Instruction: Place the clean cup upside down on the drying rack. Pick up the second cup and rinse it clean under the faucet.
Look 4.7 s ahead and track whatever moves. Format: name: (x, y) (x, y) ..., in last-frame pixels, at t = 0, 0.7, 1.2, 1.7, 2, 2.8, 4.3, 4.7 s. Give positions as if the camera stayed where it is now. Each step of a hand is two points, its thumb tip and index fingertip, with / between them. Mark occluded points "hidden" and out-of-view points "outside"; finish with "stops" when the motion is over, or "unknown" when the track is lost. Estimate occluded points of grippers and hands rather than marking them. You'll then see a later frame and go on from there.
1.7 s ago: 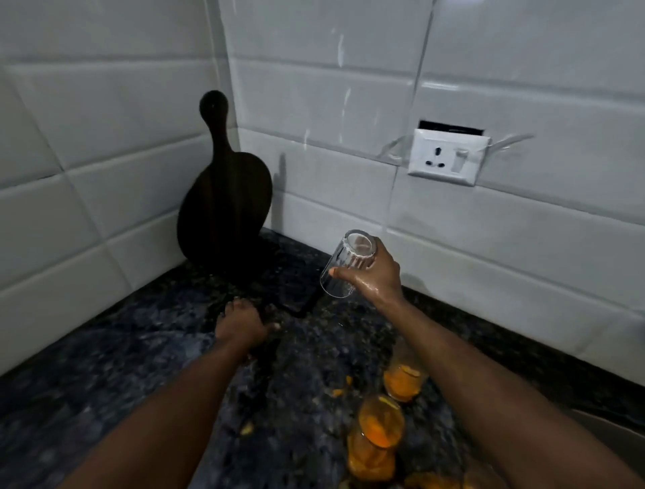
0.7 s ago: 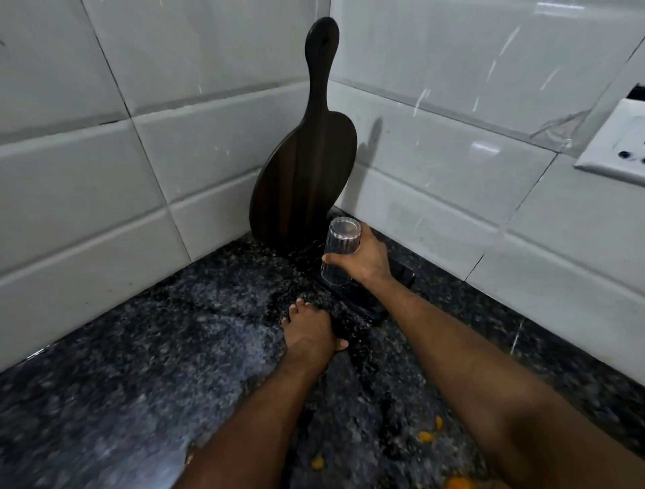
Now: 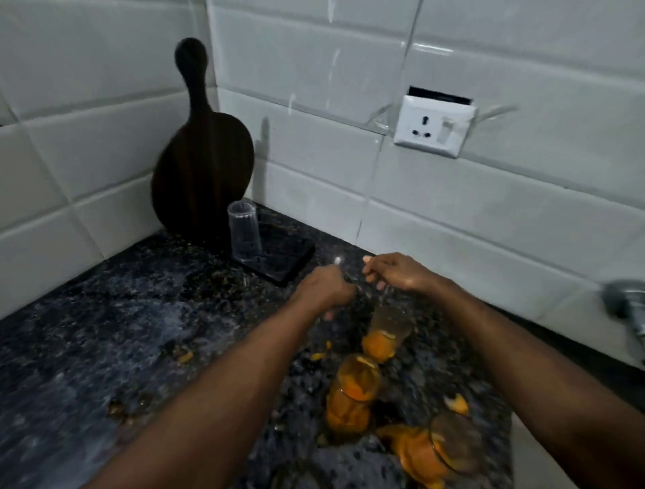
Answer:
small clear glass: (385, 334) (505, 347) outside outside outside outside outside outside
left hand: (361, 288)/(339, 305) (499, 318)/(486, 341) outside outside/(641, 352) outside outside outside outside
right hand: (366, 259)/(365, 276) (483, 353)/(498, 315) outside outside outside outside outside outside

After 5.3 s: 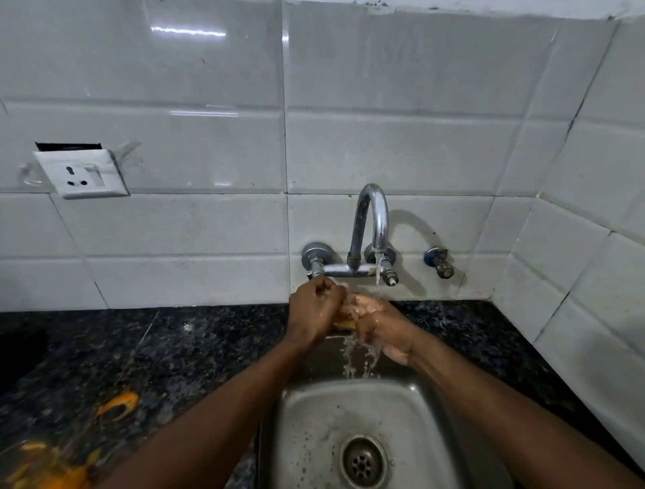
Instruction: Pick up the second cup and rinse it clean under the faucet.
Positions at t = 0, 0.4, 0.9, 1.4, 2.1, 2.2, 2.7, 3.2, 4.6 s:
left hand: (341, 283)/(340, 294) (337, 280)/(336, 292) (332, 291)/(329, 303) (342, 281)/(341, 300) (338, 299)/(340, 316) (347, 292)/(347, 308) (344, 287)/(343, 300) (342, 289)/(343, 309) (339, 282)/(341, 300)
right hand: (354, 340)/(331, 309) (355, 339)/(329, 317) (350, 347)/(331, 328) (359, 345)/(331, 322) (349, 346)/(324, 331) (354, 346)/(330, 325) (346, 339)/(326, 324) stops

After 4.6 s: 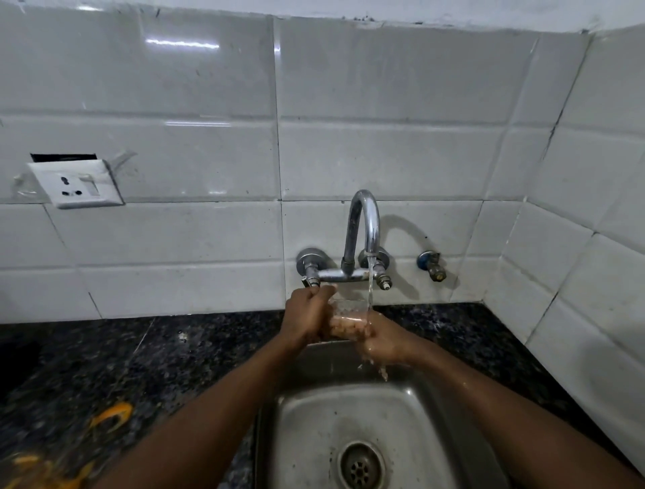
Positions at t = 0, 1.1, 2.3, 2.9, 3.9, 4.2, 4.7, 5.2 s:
small clear glass: (348, 318) (350, 319) (366, 327) (353, 309) (359, 322) (373, 323) (355, 309) (350, 310)
left hand: (333, 287)/(335, 304) (333, 285)/(335, 308) (362, 289)/(356, 302) (335, 287)/(346, 304) (332, 311)/(348, 334) (364, 286)/(363, 294) (337, 291)/(346, 305) (342, 292)/(359, 311)
right hand: (351, 343)/(322, 323) (350, 340)/(325, 328) (365, 308)/(352, 318) (358, 276)/(354, 303) (346, 295)/(361, 311) (378, 303)/(366, 308) (366, 280)/(361, 301) (348, 287)/(351, 302)

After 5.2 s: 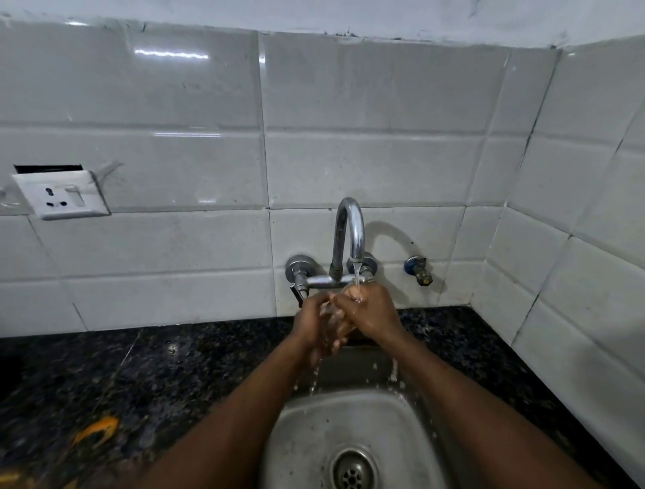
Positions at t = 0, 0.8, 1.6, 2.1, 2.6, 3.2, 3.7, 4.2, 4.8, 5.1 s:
small clear glass: (338, 316) (337, 316) (350, 319) (341, 317) hidden hidden (350, 316) (349, 319) (358, 317) (338, 321)
left hand: (330, 298)/(347, 316) (322, 302)/(341, 317) (345, 277)/(343, 293) (342, 277)/(336, 291) (350, 279)/(341, 302) (354, 282)/(347, 299) (337, 306)/(372, 321) (336, 284)/(344, 293) (350, 287)/(352, 303) (327, 280)/(326, 293)
right hand: (336, 293)/(338, 308) (328, 287)/(338, 309) (352, 293)/(341, 292) (328, 330)/(333, 309) (332, 323)/(343, 299) (330, 342)/(334, 322) (336, 286)/(362, 281) (342, 287)/(346, 323) (354, 351)/(339, 329) (336, 330)/(337, 286)

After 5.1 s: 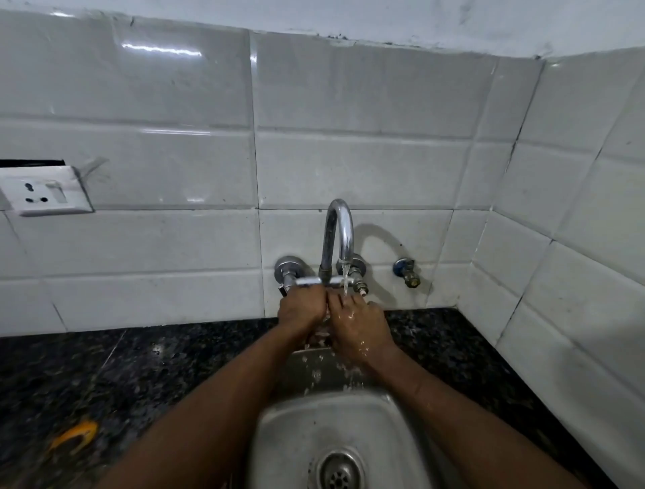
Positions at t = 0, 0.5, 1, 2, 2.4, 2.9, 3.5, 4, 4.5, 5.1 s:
small clear glass: (326, 323) (331, 316) (336, 310) (337, 312) (344, 321) (329, 318) (343, 326) (336, 330) (331, 348) (332, 342)
left hand: (317, 281)/(315, 295) (343, 287)/(344, 304) (322, 308)/(356, 323) (311, 324)/(329, 344) (333, 294)/(336, 310) (308, 299)/(316, 325) (286, 281)/(288, 297) (292, 292)/(293, 285) (324, 320)/(342, 331) (333, 291)/(321, 297)
right hand: (325, 332)/(327, 287) (328, 348)/(322, 312) (315, 309)/(341, 290) (317, 298)/(330, 306) (358, 304)/(344, 320) (339, 293)/(333, 309) (320, 306)/(331, 319) (313, 316)/(326, 323) (326, 318)/(332, 333) (312, 352)/(315, 327)

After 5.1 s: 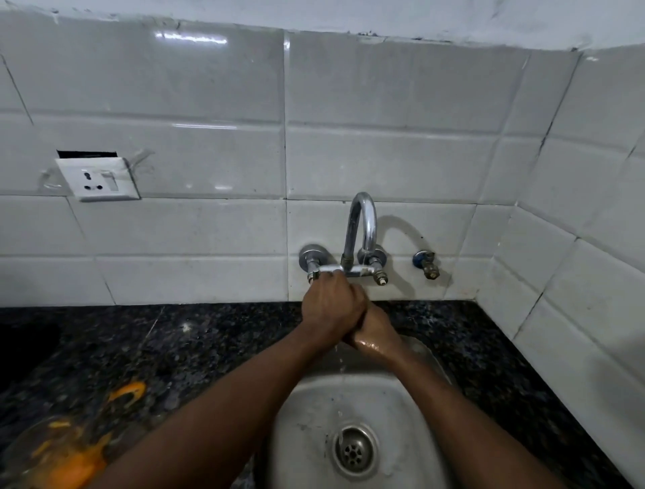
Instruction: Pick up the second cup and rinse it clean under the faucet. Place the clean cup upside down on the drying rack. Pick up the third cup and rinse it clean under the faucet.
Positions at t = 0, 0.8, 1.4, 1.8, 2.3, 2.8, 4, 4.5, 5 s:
small clear glass: (353, 325) (153, 295) outside outside outside outside outside hidden hidden
clear glass with orange residue: (145, 446) (145, 446) hidden hidden hidden hidden (179, 432) (317, 336) (349, 315)
left hand: (355, 278)/(344, 283) (90, 322)/(78, 330) outside outside outside outside (153, 414)/(142, 440) (293, 314)/(286, 333) (315, 268)/(311, 293)
right hand: (334, 332)/(337, 310) (128, 302)/(159, 273) outside/(4, 299) outside outside outside/(6, 303) (155, 472)/(167, 404) (305, 346)/(319, 308) (332, 317)/(352, 286)

